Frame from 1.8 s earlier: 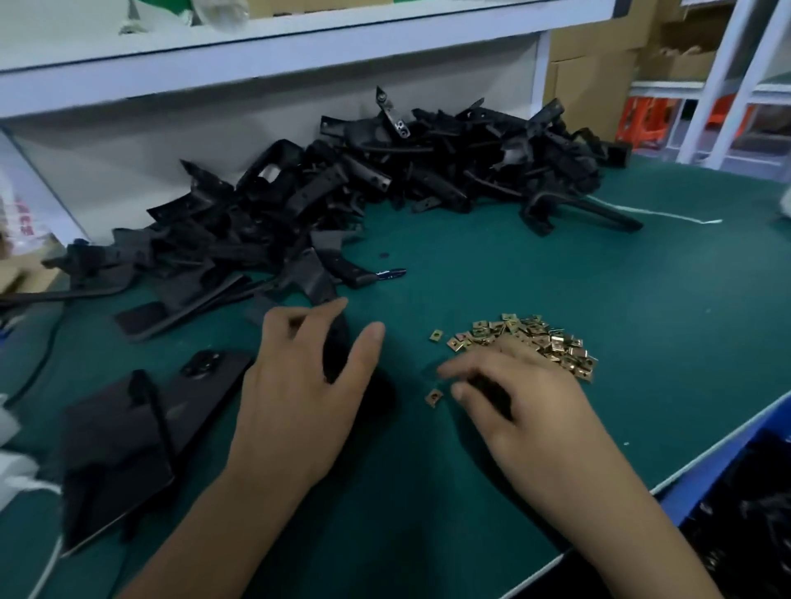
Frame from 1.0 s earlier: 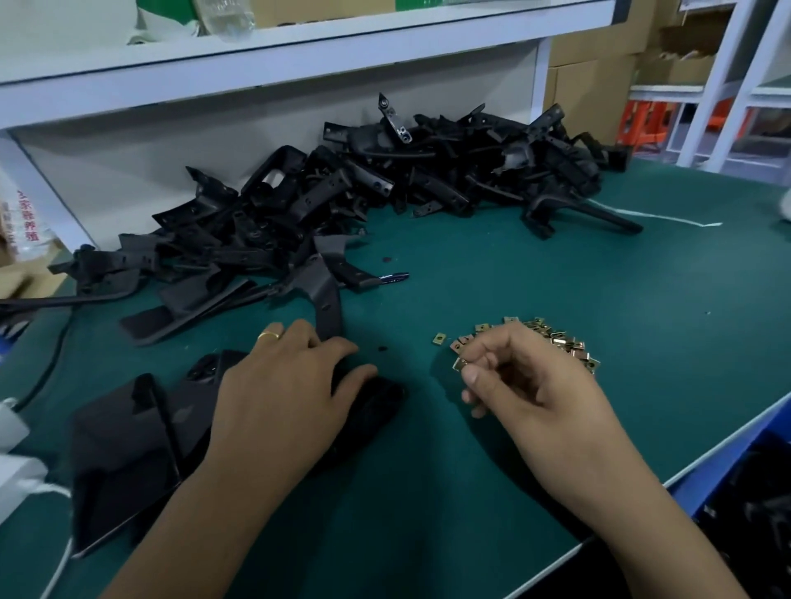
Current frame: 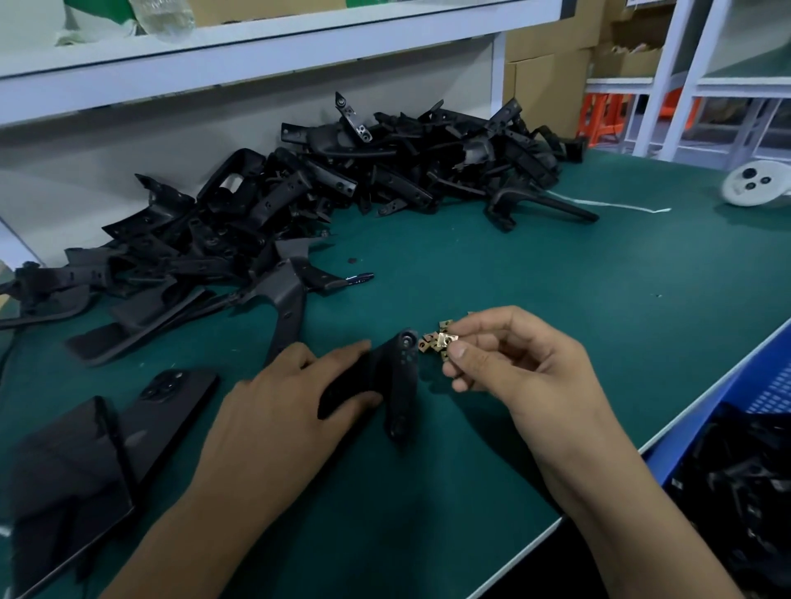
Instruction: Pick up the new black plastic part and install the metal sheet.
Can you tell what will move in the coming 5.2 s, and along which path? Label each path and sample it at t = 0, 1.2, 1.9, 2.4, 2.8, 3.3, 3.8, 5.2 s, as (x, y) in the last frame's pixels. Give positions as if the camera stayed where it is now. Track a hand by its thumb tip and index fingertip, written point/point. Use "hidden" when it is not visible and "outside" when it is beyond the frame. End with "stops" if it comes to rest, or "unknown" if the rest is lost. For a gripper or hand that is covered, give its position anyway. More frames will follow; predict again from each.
black plastic part: (386, 374) (407, 385) (354, 332) (338, 325) (365, 342) (370, 351) (392, 362) (403, 373)
brass metal clip: (447, 342) (439, 358) (355, 291) (337, 284) (371, 310) (379, 322) (399, 325) (415, 340)
brass metal clip: (405, 338) (405, 338) (405, 338) (411, 374) (416, 405) (442, 359) (419, 374) (409, 397)
left hand: (379, 393)/(369, 338) (393, 403)/(396, 328) (355, 356)/(343, 306) (340, 351)/(325, 304) (348, 367)/(339, 306) (358, 375)/(345, 313) (376, 373)/(362, 312) (381, 388)/(381, 316)
right hand: (452, 353)/(454, 339) (456, 371)/(440, 351) (468, 330)/(466, 340) (381, 384)/(394, 340) (414, 414)/(402, 400) (445, 371)/(446, 360) (431, 371)/(418, 382) (410, 395)/(425, 399)

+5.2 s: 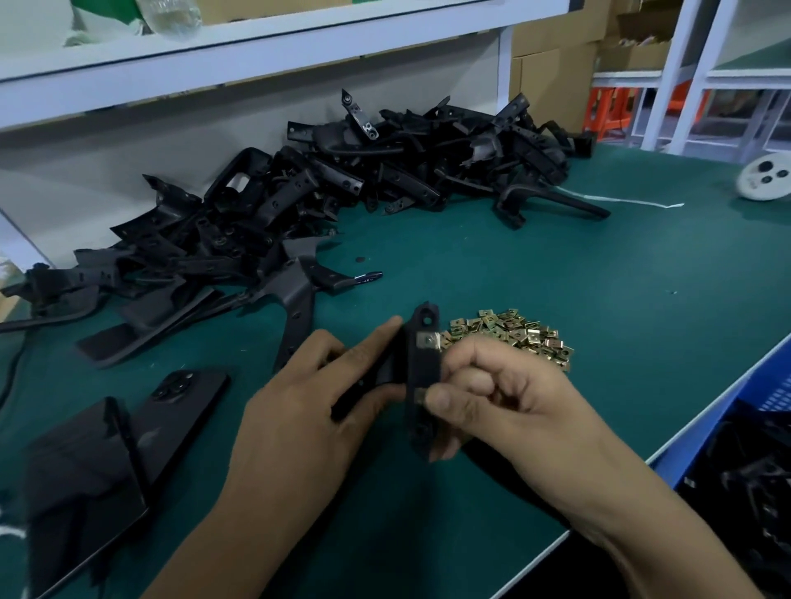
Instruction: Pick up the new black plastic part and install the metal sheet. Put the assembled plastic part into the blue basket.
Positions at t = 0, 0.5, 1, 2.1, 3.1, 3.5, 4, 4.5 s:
black plastic part: (293, 291) (293, 291) hidden (378, 371) (395, 371) (418, 376) (419, 375) (425, 379)
brass metal clip: hidden hidden hidden (463, 372) (447, 358) stops

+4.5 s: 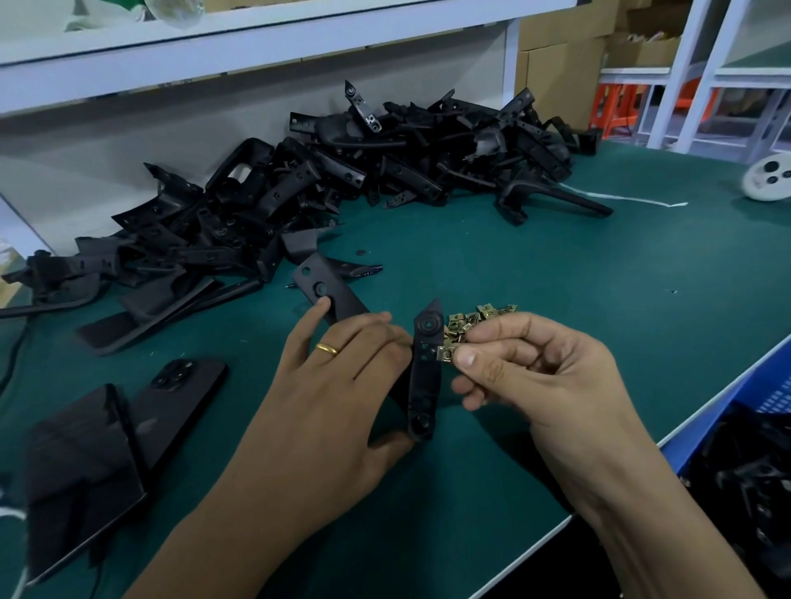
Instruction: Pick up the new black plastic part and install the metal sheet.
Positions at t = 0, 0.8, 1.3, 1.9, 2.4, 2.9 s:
black plastic part: (421, 373) (339, 346) (352, 349) (353, 348) (384, 351) (384, 354)
brass metal clip: (445, 353) (336, 315) (348, 320) (350, 321) (388, 324) (387, 325)
brass metal clip: hidden hidden hidden (413, 389) (410, 368) (411, 364)
left hand: (415, 439)/(409, 359) (383, 375)/(343, 352) (394, 383)/(352, 362) (395, 386)/(356, 362) (415, 407)/(392, 347) (420, 408)/(394, 351)
right hand: (463, 359)/(469, 344) (459, 362)/(450, 330) (427, 388)/(417, 380) (409, 405)/(416, 397) (419, 372)/(421, 365) (423, 368)/(420, 365)

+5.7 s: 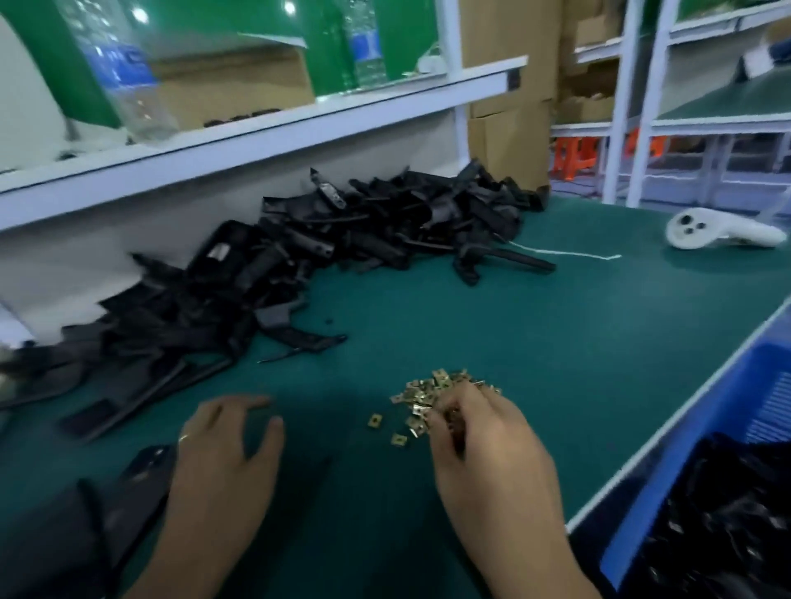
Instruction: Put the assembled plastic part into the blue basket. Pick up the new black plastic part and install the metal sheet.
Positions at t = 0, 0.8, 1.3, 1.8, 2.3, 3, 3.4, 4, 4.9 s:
black plastic part: (288, 331) (287, 315) (306, 477) (353, 444) (359, 455) (378, 452) (378, 451) (391, 458) (302, 403)
brass metal clip: (398, 440) (388, 447) (393, 433) (409, 414) (385, 427) (385, 427) (384, 427) (375, 437) (289, 382)
brass metal clip: (374, 421) (374, 421) (374, 421) hidden hidden hidden hidden hidden (386, 450)
left hand: (283, 416)/(279, 403) (258, 341)/(254, 346) (227, 514)/(225, 497) (344, 477)/(350, 404) (333, 480)/(341, 402) (344, 472)/(350, 390) (346, 472)/(348, 389) (357, 475)/(364, 401) (283, 442)/(281, 393)
right hand: (432, 412)/(439, 415) (398, 433)/(401, 436) (398, 445)/(401, 438) (418, 414)/(413, 407) (396, 416)/(393, 435) (393, 415)/(397, 450) (393, 413)/(397, 450) (389, 422)/(400, 461) (401, 461)/(365, 451)

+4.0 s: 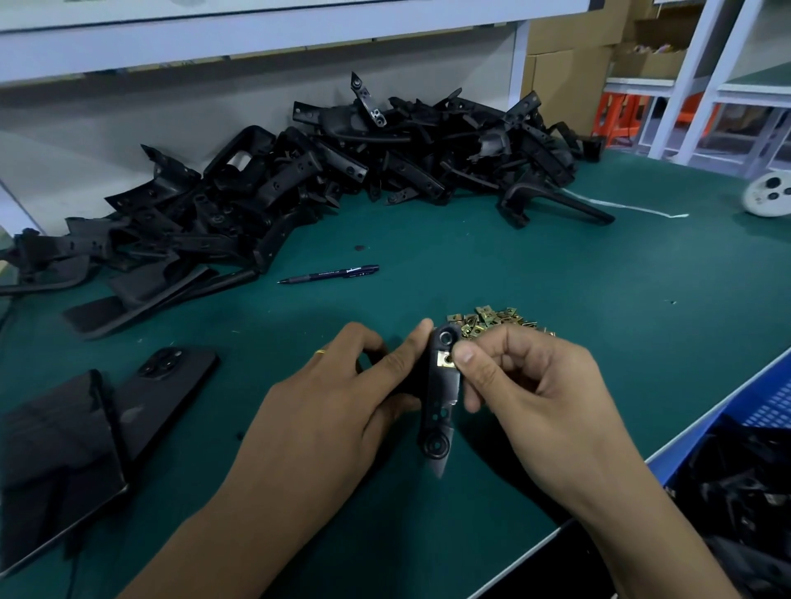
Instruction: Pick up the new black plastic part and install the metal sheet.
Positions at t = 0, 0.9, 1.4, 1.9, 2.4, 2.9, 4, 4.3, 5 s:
black plastic part: (436, 390) (336, 323) (353, 334) (388, 359) (389, 350) (391, 357) hidden hidden hidden
brass metal clip: (445, 359) (339, 294) (357, 305) (397, 328) (395, 319) (399, 326) hidden hidden hidden
brass metal clip: hidden (426, 383) (430, 381) (456, 344) (421, 368) (416, 379) hidden hidden hidden
left hand: (411, 399)/(425, 324) (329, 356)/(327, 306) (337, 364)/(337, 312) (370, 377)/(368, 301) (369, 367)/(365, 294) (371, 373)/(375, 302) unknown
right hand: (461, 346)/(472, 388) (449, 393)/(413, 378) (443, 387)/(427, 378) (467, 357)/(469, 343) (432, 386)/(433, 365) (433, 394)/(427, 371) unknown

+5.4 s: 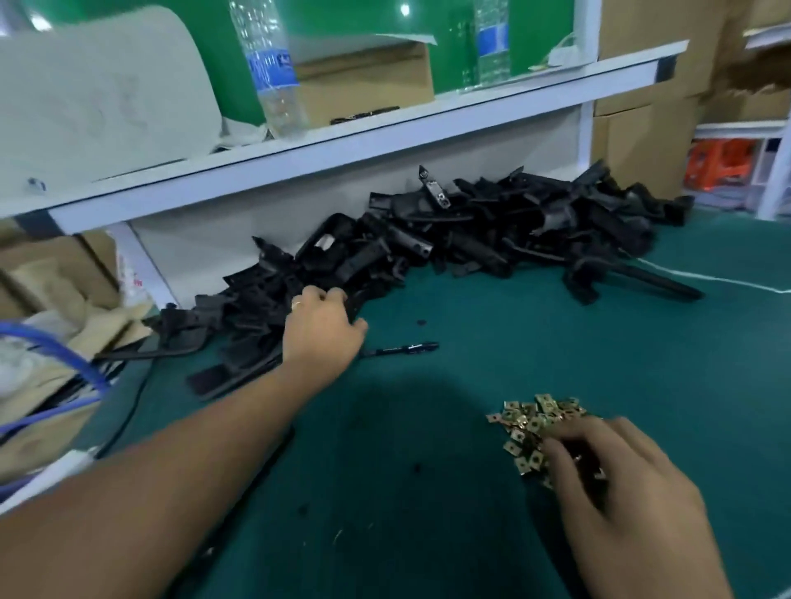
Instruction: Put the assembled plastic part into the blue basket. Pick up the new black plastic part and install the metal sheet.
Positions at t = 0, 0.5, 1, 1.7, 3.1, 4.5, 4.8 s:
black plastic part: hidden hidden hidden (439, 361) (457, 340) (470, 455) (480, 481)
bunch of black plastic parts: (278, 340) (315, 324) (340, 324) (352, 394) (330, 417) stops
black pen: (398, 351) (398, 351) (398, 351) hidden (531, 343) (452, 385) (452, 385)
left hand: (364, 319)/(340, 301) (354, 322)/(319, 275) (379, 314)/(352, 279) (424, 336)/(426, 294) (536, 383)/(494, 364) (499, 527)/(470, 452) (498, 567)/(487, 462)

